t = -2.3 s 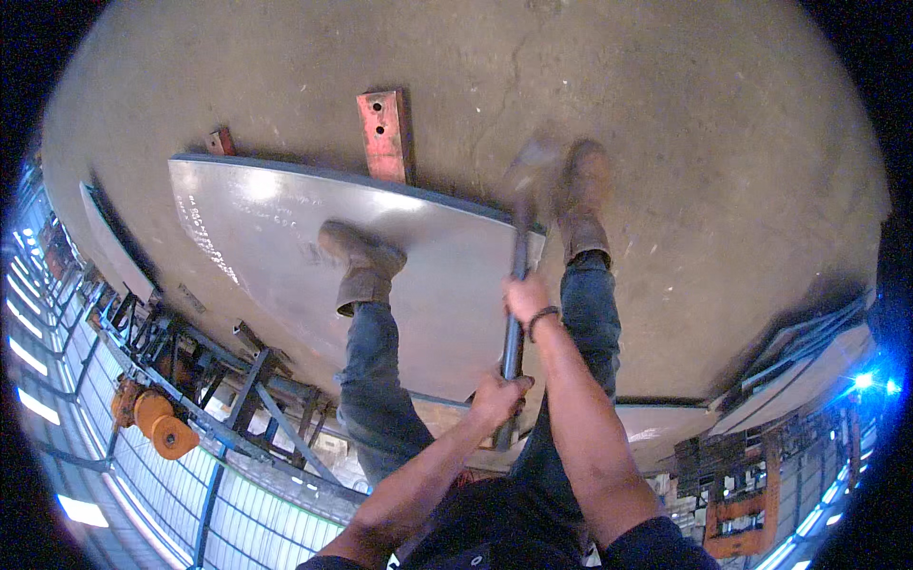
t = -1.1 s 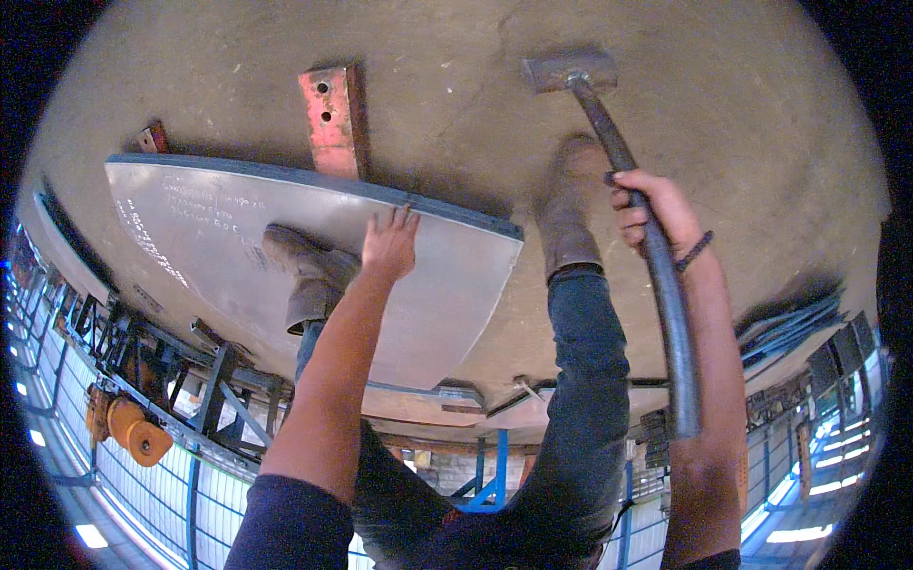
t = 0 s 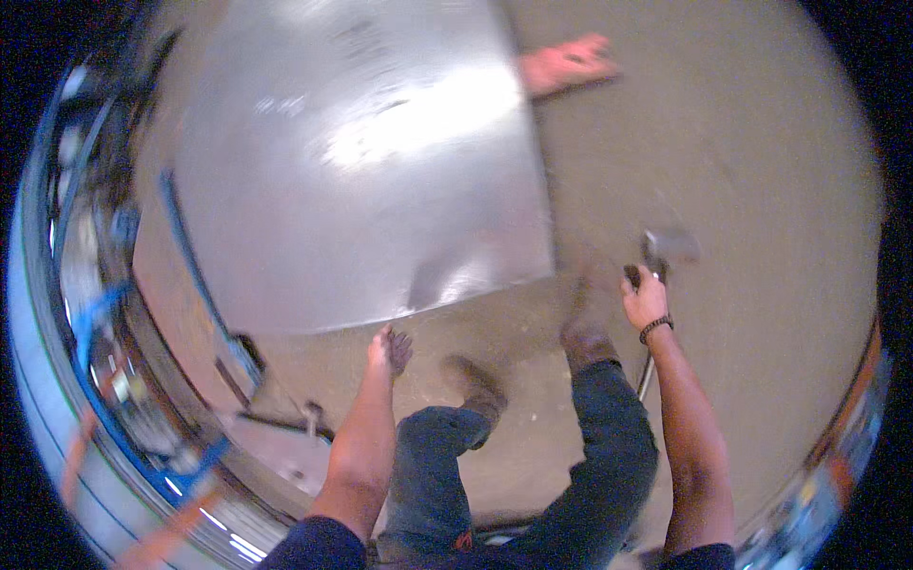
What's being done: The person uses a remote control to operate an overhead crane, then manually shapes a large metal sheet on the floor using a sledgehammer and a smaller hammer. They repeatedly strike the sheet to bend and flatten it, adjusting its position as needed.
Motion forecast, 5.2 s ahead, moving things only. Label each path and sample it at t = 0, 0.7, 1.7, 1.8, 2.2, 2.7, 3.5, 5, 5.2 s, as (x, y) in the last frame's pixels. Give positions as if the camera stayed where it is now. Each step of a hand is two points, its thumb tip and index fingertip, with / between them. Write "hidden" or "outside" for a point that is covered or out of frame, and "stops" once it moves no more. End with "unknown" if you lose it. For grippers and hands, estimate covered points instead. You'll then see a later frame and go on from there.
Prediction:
long-handled sledgehammer: (658, 278) hidden hidden hidden (631, 300) stops
small hammer with flat metal handle: (312, 418) (312, 418) (312, 418) (312, 418) (312, 418) (312, 418) (312, 418) (316, 346) (323, 325)
large shiny metal sheet: (364, 164) (309, 199) (289, 223) (291, 215) (317, 178) (307, 149) (298, 243) (277, 247) (277, 247)
left hand: (389, 324)/(394, 331) (351, 308)/(361, 308) (292, 317)/(296, 324) (286, 310)/(295, 317) (281, 325)/(292, 329) (282, 325)/(294, 331) (281, 323)/(293, 334) (331, 349)/(332, 339) (322, 338)/(306, 321)
right hand: (626, 282)/(633, 269) (539, 212)/(561, 192) (465, 292)/(445, 243) (458, 283)/(453, 239) (551, 259)/(586, 267) (548, 255)/(583, 272) (566, 224)/(600, 227) (378, 374)/(361, 352) (350, 353)/(353, 334)

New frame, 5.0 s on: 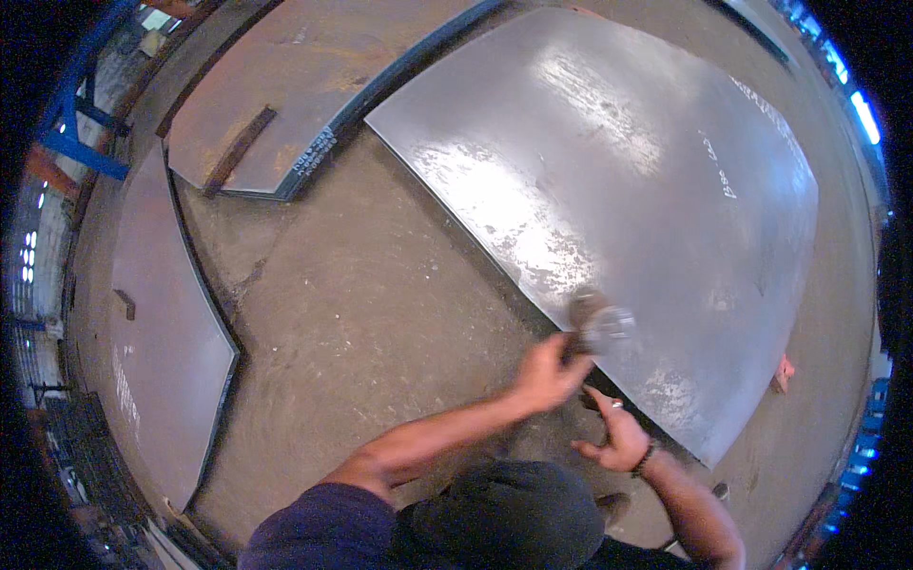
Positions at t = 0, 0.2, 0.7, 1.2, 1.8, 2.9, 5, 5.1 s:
small hammer with flat metal handle: (588, 335) (705, 353) (713, 508) (648, 504) (624, 529) (640, 494) (664, 494) (664, 494)
large shiny metal sheet: (621, 214) (621, 214) (650, 250) (695, 221) stops
left hand: (588, 359)/(577, 345) (689, 362)/(684, 323) (439, 203)/(439, 213) (573, 262)/(584, 218) (666, 421)/(700, 413) (544, 255)/(510, 238) (695, 445)/(715, 436) (696, 445)/(715, 436)
right hand: (584, 437)/(592, 396) (656, 400)/(657, 383) (689, 518)/(678, 525) (643, 490)/(637, 494) (624, 523)/(620, 519) (650, 485)/(642, 488) (660, 473)/(657, 477) (660, 474)/(657, 477)

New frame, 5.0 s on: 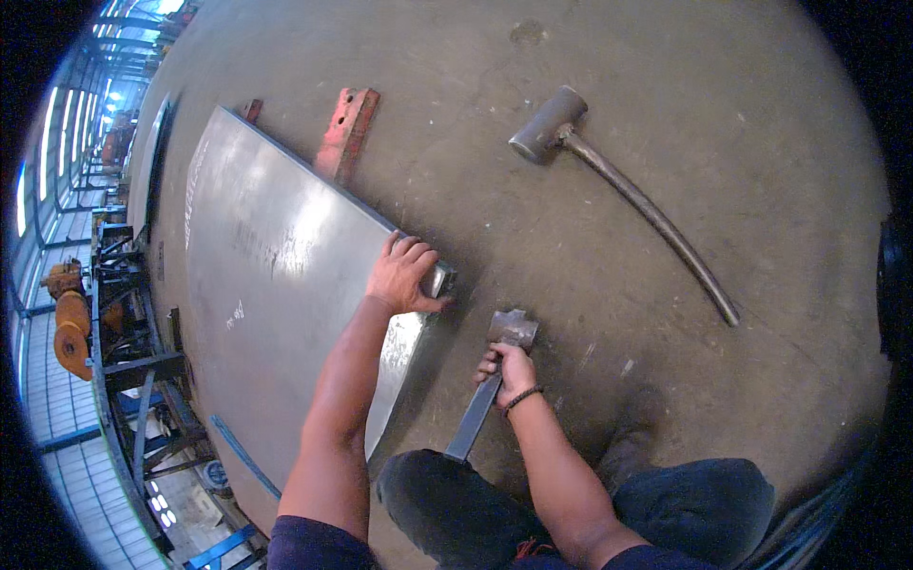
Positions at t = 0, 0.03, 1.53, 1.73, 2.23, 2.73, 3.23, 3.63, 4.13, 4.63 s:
small hammer with flat metal handle: (498, 365) (498, 365) (532, 214) (529, 258) (495, 283) (497, 290) (497, 267) (558, 276) (596, 200) (562, 269)
left hand: (445, 301)/(437, 252) (445, 301)/(436, 254) (419, 246)/(422, 245) (418, 245)/(419, 247) (417, 241)/(420, 244) (418, 244)/(419, 247) (417, 242)/(418, 250) (419, 247)/(420, 253) (405, 243)/(411, 250) (413, 248)/(409, 251)
right hand: (491, 346)/(494, 351) (491, 345)/(495, 350) (513, 235)/(521, 242) (515, 270)/(526, 273) (499, 293)/(504, 286) (492, 300)/(500, 306) (491, 274)/(497, 274) (547, 279)/(549, 286) (567, 214)/(577, 211) (544, 281)/(554, 282)

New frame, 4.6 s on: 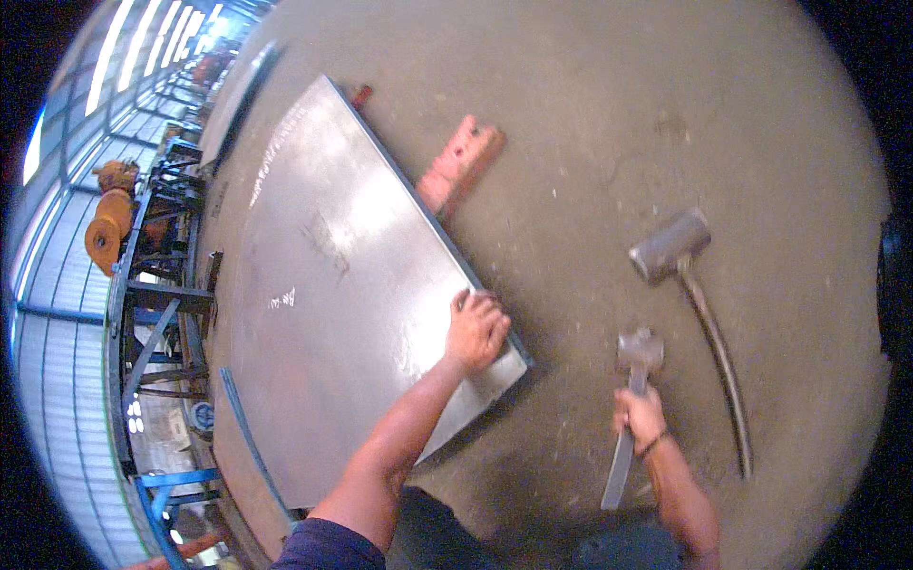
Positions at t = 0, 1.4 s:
small hammer with flat metal handle: (635, 388) (688, 383)
left hand: (507, 321)/(500, 320) (502, 327)/(436, 297)
right hand: (616, 394)/(624, 397) (698, 411)/(701, 404)

